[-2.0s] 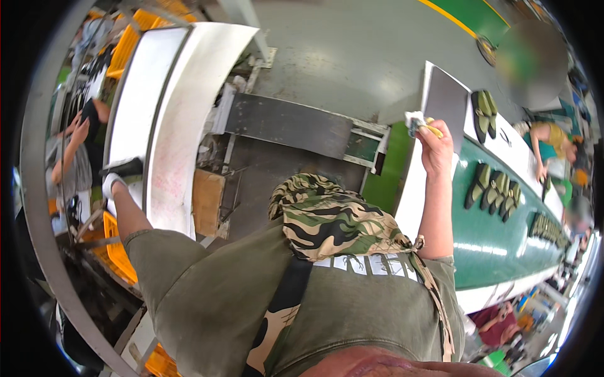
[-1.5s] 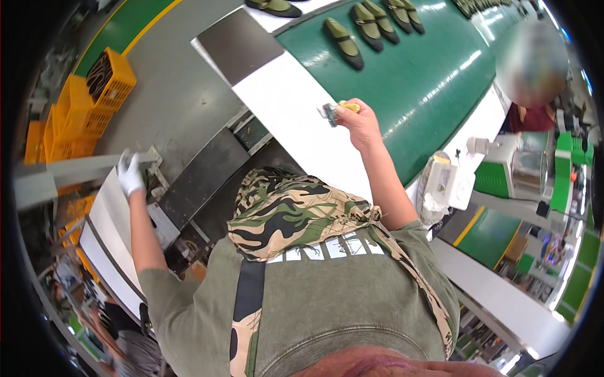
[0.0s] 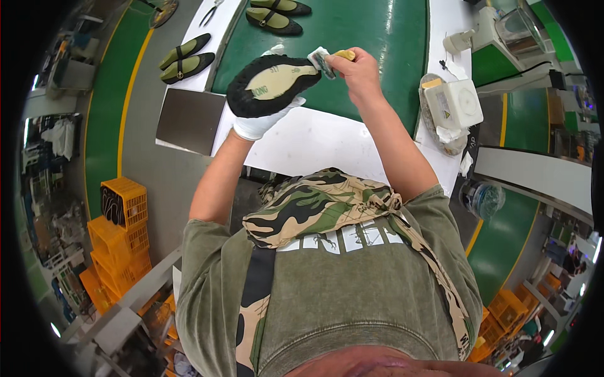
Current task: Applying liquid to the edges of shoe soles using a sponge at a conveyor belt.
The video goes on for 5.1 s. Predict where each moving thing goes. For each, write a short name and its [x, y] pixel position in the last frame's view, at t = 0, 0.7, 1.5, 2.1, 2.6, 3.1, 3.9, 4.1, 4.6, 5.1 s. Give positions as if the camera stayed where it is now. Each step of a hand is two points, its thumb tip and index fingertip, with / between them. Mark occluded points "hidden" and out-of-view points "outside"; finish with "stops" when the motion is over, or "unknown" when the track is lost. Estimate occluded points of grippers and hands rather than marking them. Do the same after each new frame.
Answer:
yellow-handled sponge applicator: [330, 60] [324, 99] [160, 212] [162, 252] [186, 266] [197, 251] [223, 145] [276, 114] [342, 106] [418, 150]
green and black strap shoe: [272, 85] [297, 148] [193, 266] [180, 294] [178, 287] [181, 288] [250, 348] hidden hidden hidden
left hand: [305, 99]/[295, 63] [320, 140]/[294, 112] [208, 249]/[200, 224] [180, 281]/[178, 251] [172, 273]/[172, 252] [178, 276]/[175, 260] [225, 350]/[229, 341] [212, 332]/[216, 330] [178, 140]/[164, 131] [185, 80]/[184, 66]
right hand: [327, 56]/[338, 59] [321, 97]/[328, 90] [166, 214]/[163, 204] [167, 253]/[161, 247] [192, 267]/[185, 262] [199, 249]/[192, 247] [227, 141]/[231, 131] [279, 110]/[284, 102] [345, 101]/[349, 101] [423, 145]/[426, 146]

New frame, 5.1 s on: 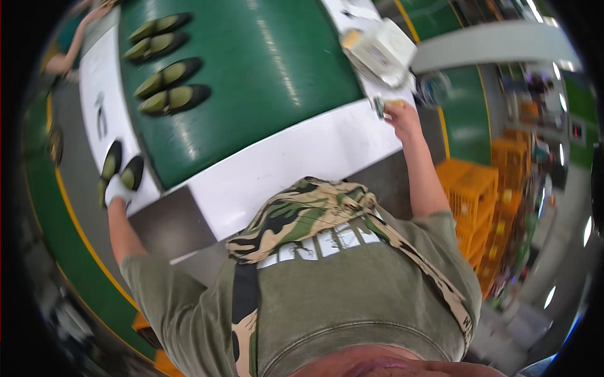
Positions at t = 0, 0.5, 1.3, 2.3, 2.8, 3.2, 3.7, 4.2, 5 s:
yellow-handled sponge applicator: [382, 107] [416, 82] [402, 74] [401, 78] [385, 116] [361, 220] [241, 342] [276, 341] [260, 316]
green and black strap shoe: [131, 175] [146, 185] [253, 159] [376, 131] [334, 157] [312, 203] [296, 317] [301, 355] outside
left hand: [132, 197]/[120, 185] [155, 199]/[138, 194] [235, 165]/[231, 148] [406, 122]/[413, 98] [343, 145]/[330, 123] [343, 200]/[319, 191] [300, 316]/[273, 300] [273, 352]/[264, 341] [309, 375]/[303, 371]
right hand: [385, 102]/[386, 100] [413, 84]/[418, 85] [404, 73]/[404, 71] [407, 81]/[408, 72] [391, 115]/[387, 101] [371, 217]/[362, 200] [246, 340]/[236, 337] [278, 339]/[271, 340] [264, 312]/[256, 315]

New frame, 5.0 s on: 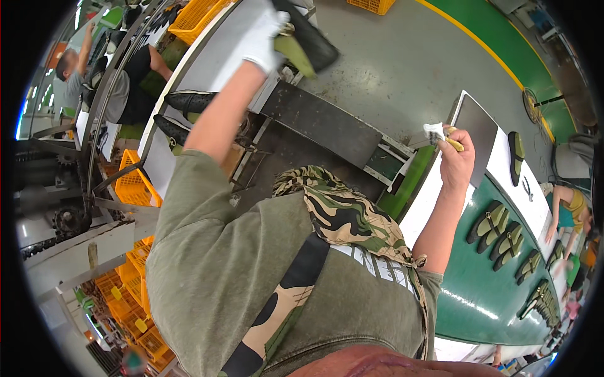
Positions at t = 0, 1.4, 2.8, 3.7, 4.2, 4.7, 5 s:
yellow-handled sponge applicator: [442, 136] [434, 312] [491, 277] [507, 292] [496, 227] [446, 211] [440, 200]
green and black strap shoe: [302, 40] hidden hidden [218, 48] stops
green and black strap shoe: [484, 221] [474, 218] [505, 233] [469, 268] [455, 221] [431, 160] [428, 139]
left hand: [283, 17]/[287, 20] [479, 208]/[481, 216] [490, 247]/[507, 245] [444, 283]/[466, 268] [455, 231]/[460, 224] [433, 147]/[442, 150] [428, 132]/[435, 135]
right hand: [440, 144]/[450, 140] [433, 312]/[432, 317] [492, 279]/[490, 283] [507, 295]/[511, 296] [492, 231]/[498, 237] [444, 216]/[458, 216] [443, 210]/[456, 210]

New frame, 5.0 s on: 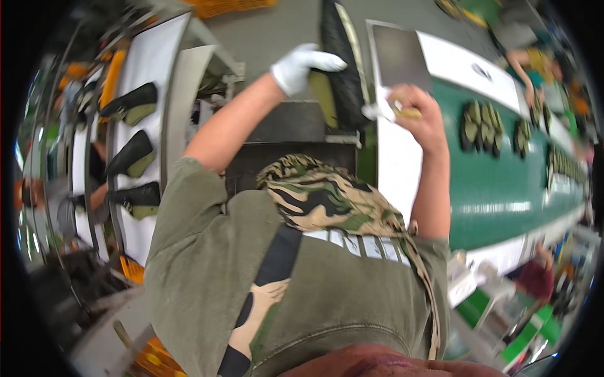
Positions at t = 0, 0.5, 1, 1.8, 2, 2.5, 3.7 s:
yellow-handled sponge applicator: [389, 111] [440, 124] [467, 180] [452, 257] [447, 259] [474, 205] [508, 198]
green and black strap shoe: [341, 66] [147, 19] hidden hidden hidden hidden hidden
green and black strap shoe: [469, 125] [469, 125] [469, 125] [469, 125] [459, 132] [465, 121] [470, 187]
left hand: [336, 60]/[347, 60] [141, 12]/[148, 11] [139, 39]/[138, 50] [463, 120]/[475, 125] [451, 117]/[456, 119] [460, 123]/[456, 120] [444, 200]/[463, 182]
right hand: [398, 118]/[409, 111] [442, 129]/[450, 130] [469, 186]/[472, 189] [453, 259]/[453, 263] [450, 262]/[448, 264] [477, 206]/[476, 210] [508, 200]/[512, 202]

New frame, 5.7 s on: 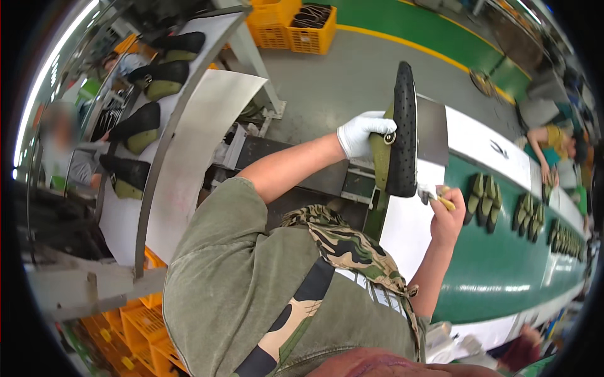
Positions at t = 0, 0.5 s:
yellow-handled sponge applicator: [434, 197] [457, 190]
green and black strap shoe: [397, 132] [208, 3]
left hand: [393, 123]/[405, 121] outside
right hand: [434, 199]/[444, 198] [459, 191]/[464, 194]

